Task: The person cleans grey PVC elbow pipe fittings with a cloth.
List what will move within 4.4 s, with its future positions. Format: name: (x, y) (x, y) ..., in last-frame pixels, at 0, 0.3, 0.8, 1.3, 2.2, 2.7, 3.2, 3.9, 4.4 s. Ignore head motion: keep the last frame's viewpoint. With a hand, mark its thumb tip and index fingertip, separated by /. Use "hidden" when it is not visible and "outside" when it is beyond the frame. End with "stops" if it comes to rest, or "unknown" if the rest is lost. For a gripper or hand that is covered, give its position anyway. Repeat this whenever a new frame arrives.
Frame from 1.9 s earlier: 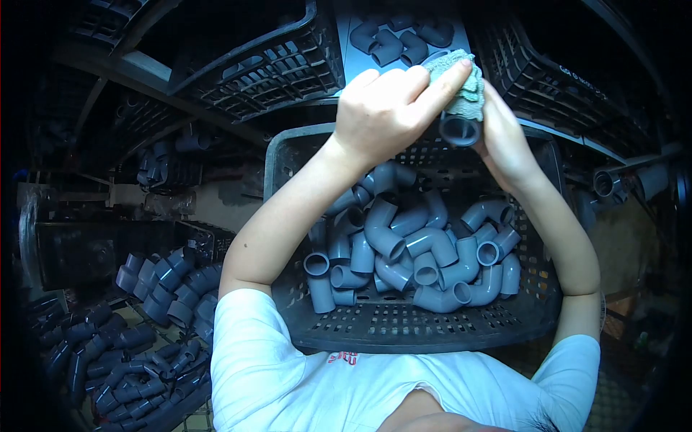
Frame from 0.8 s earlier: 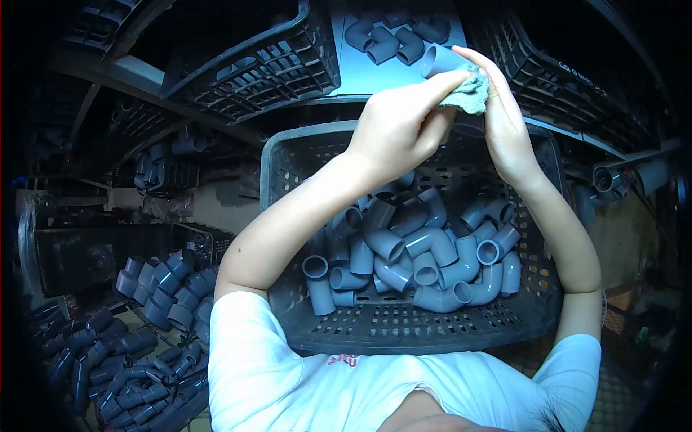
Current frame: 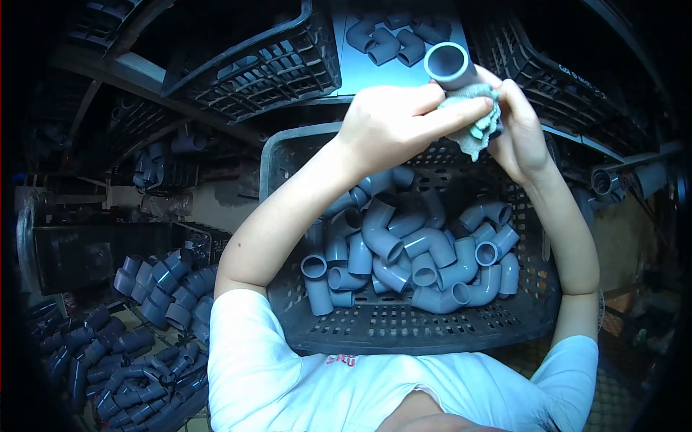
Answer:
light green cloth: (476, 121) (465, 112) (489, 150) (465, 98) (428, 58) (447, 97) (446, 116) (443, 129) (428, 133)
grey PVC elbow fitting: (458, 76) (474, 87) (472, 94) (464, 77) (463, 80) (452, 65) (450, 74) (381, 25) (341, 25)
left hand: (426, 110)/(483, 103) (424, 110)/(475, 100) (442, 156)/(499, 137) (432, 113)/(464, 78) (403, 72)/(417, 36) (409, 100)/(453, 73) (413, 118)/(455, 101) (412, 132)/(444, 113) (400, 133)/(423, 112)
right hand: (493, 78)/(451, 64) (496, 84)/(456, 77) (498, 77)/(458, 61) (489, 78)/(457, 63) (455, 113)/(449, 60) (453, 124)/(451, 56) (465, 105)/(462, 54) (390, 41)/(380, 17) (349, 33)/(338, 15)

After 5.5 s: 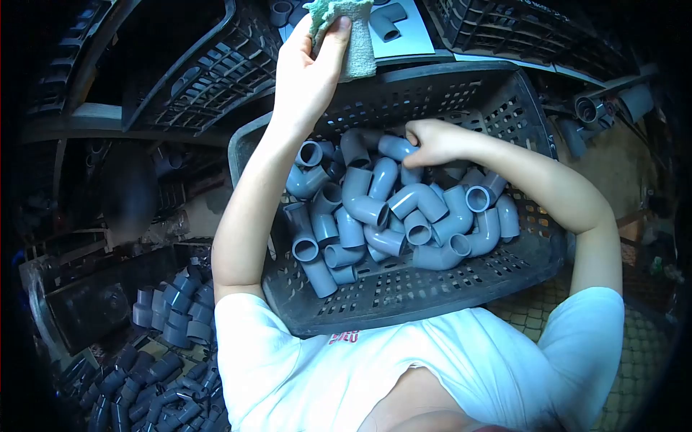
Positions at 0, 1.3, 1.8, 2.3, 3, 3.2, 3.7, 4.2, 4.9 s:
light green cloth: (348, 38) (373, 32) (432, 73) (419, 49) (435, 76) (428, 71) (445, 86) (426, 54) (416, 57)
grey PVC elbow fitting: (404, 153) (392, 28) (399, 17) (388, 17) (398, 29) (408, 18) (400, 41) (382, 35) (379, 32)
left hand: (341, 25)/(343, 19) (351, 48)/(367, 6) (391, 74)/(438, 53) (393, 57)/(418, 25) (403, 86)/(449, 61) (380, 80)/(430, 47) (413, 87)/(469, 75) (396, 70)/(447, 42) (366, 61)/(416, 29)
right hand: (406, 167)/(415, 145) outside/(361, 2) outside/(382, 4) (429, 4)/(381, 21) (433, 6)/(396, 23) (433, 4)/(400, 22) (420, 19)/(400, 40) (428, 11)/(392, 26) (413, 27)/(381, 27)

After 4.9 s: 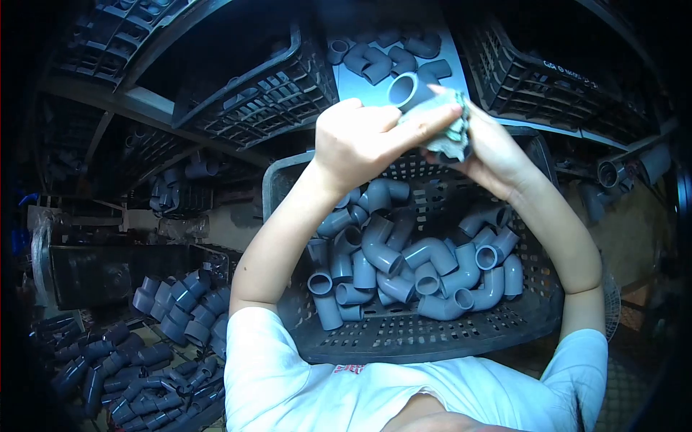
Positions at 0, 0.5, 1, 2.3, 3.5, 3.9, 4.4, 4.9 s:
light green cloth: (448, 127) (444, 132) (422, 117) (455, 131) (432, 101) (429, 95) (431, 118) (444, 115)
grey PVC elbow fitting: (419, 97) (416, 101) (448, 106) (438, 86) (437, 138) (439, 135) (453, 116) (463, 124)
left hand: (406, 123)/(450, 102) (407, 126)/(450, 111) (384, 111)/(427, 91) (417, 141)/(460, 116) (399, 99)/(433, 77) (403, 101)/(427, 76) (398, 121)/(434, 96) (404, 123)/(445, 89)
right hand: (449, 97)/(422, 91) (449, 98)/(420, 96) (457, 87)/(429, 85) (464, 85)/(431, 79) (456, 82)/(419, 96) (460, 80)/(420, 88) (461, 64)/(431, 84) (475, 71)/(435, 85)

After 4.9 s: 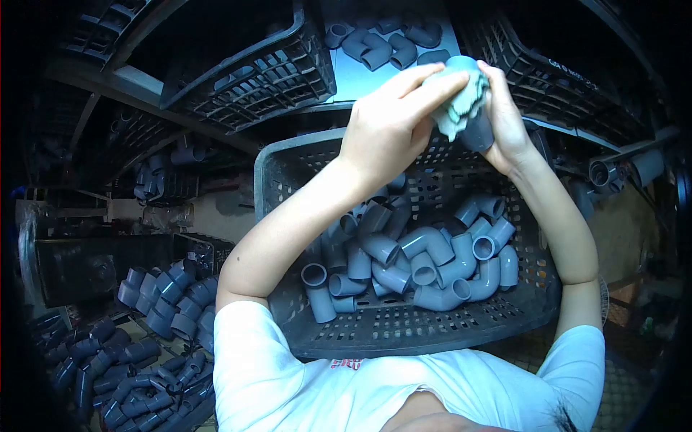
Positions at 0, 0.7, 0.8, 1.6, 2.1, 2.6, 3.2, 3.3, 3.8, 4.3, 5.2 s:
light green cloth: (457, 102) (482, 137) (483, 131) (491, 140) (471, 134) (471, 142) (442, 99) (447, 106) (423, 81) (416, 68) (424, 79)
grey PVC elbow fitting: (471, 113) (470, 83) (470, 80) (471, 88) (460, 87) (448, 91) (452, 70) (456, 72) (437, 64) (441, 78) (452, 59)
left hand: (414, 107)/(462, 76) (451, 145)/(498, 127) (454, 134)/(500, 122) (458, 143)/(504, 132) (449, 143)/(488, 127) (451, 150)/(484, 135) (420, 109)/(456, 90) (426, 117)/(462, 99) (367, 82)/(413, 43) (396, 77)/(404, 45) (428, 96)/(411, 59)
right hand: (487, 62)/(444, 73) (476, 61)/(443, 77) (480, 65)/(442, 81) (481, 69)/(436, 85) (475, 57)/(454, 73) (472, 65)/(452, 78) (476, 67)/(479, 58) (481, 69)/(475, 64) (459, 78)/(434, 76) (444, 92)/(436, 64) (459, 90)/(468, 47)

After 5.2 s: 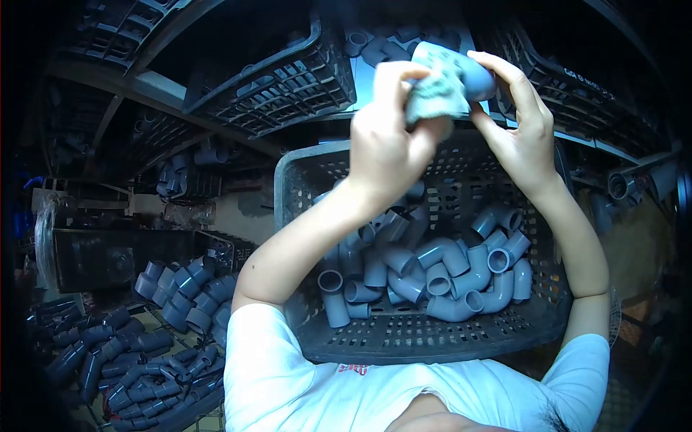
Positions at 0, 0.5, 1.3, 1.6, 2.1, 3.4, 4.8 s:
light green cloth: (437, 93) (478, 119) (479, 122) (493, 226) (465, 279) (445, 87) (448, 91)
grey PVC elbow fitting: (465, 71) (490, 84) (479, 79) (412, 68) (364, 73) hidden (358, 46)
grey PVC elbow fitting: (416, 226) (416, 226) (416, 226) (416, 226) (416, 226) (424, 214) (468, 104)
left hand: (441, 110)/(423, 73) (434, 121)/(473, 95) (448, 140)/(468, 103) (461, 212)/(479, 196) (451, 255)/(456, 247) (405, 103)/(413, 68) (416, 102)/(442, 57)
right hand: (474, 102)/(480, 58) (506, 94)/(466, 89) (496, 84)/(472, 103) (408, 78)/(423, 70) (372, 62)/(357, 61) (429, 215)/(426, 191) (447, 135)/(442, 88)

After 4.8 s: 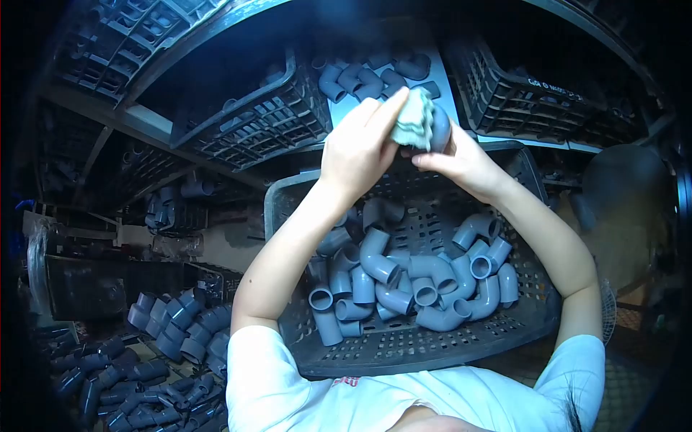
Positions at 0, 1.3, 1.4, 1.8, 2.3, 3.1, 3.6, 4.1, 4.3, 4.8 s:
light green cloth: (414, 119) (404, 114) (402, 93) (426, 123) (428, 104) (412, 100) (449, 145) (442, 133) (448, 146) (421, 116)
grey PVC elbow fitting: (436, 127) (456, 103) (445, 90) (415, 85) (422, 128) (410, 108) (428, 98) (421, 96) (418, 108) (433, 132)
left hand: (386, 132)/(406, 88) (387, 126)/(413, 85) (392, 113)/(406, 66) (403, 127)/(425, 91) (397, 119)/(421, 80) (384, 113)/(401, 70) (419, 147)/(441, 123) (409, 129)/(433, 104) (421, 146)/(446, 124) (386, 117)/(416, 92)
right hand: (415, 160)/(410, 115) (449, 126)/(439, 108) (445, 99)/(428, 94) (438, 77)/(403, 78) (452, 71)/(403, 79) (439, 77)/(411, 75) (441, 79)/(422, 86) (441, 88)/(424, 88) (439, 91)/(422, 89) (440, 89)/(417, 93)

